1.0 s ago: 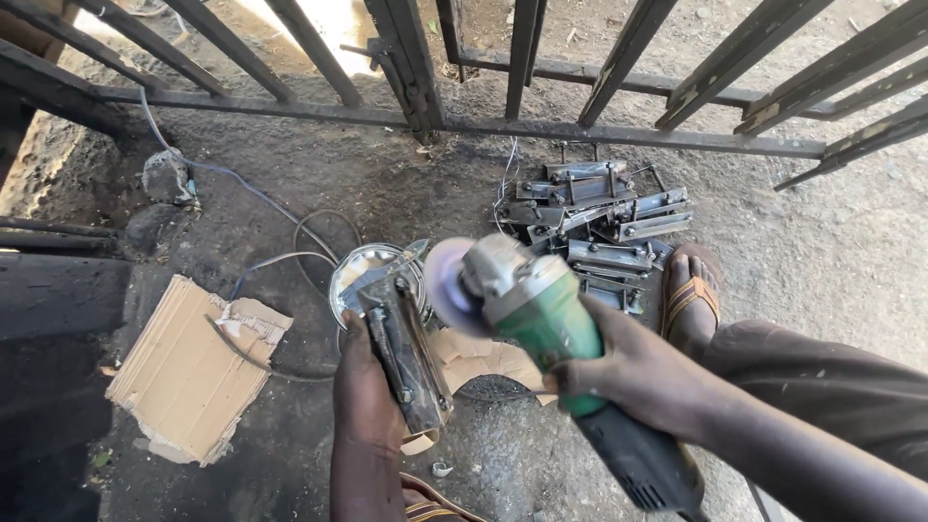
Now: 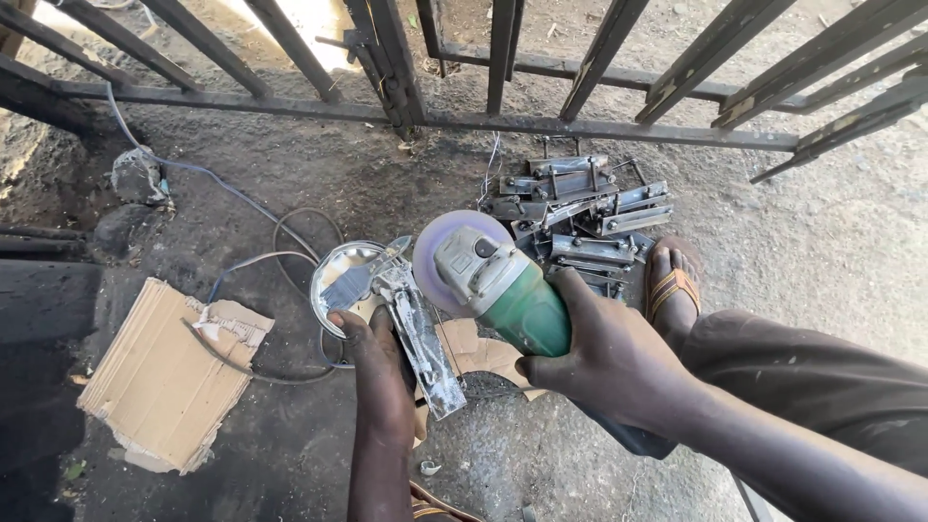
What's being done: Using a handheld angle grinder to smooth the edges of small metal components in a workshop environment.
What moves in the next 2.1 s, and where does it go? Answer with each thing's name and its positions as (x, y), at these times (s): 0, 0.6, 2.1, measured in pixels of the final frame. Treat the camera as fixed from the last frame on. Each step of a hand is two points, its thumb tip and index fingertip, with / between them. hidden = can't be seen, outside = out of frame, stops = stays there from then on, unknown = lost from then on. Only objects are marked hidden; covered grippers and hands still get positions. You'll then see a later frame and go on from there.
rectangular metal latch component: (420, 341) (431, 349) (397, 393)
left hand: (331, 325)/(381, 304) (351, 314)/(392, 303) (358, 327)/(375, 309)
right hand: (525, 369)/(550, 309) (521, 361)/(551, 313) (489, 374)/(522, 301)

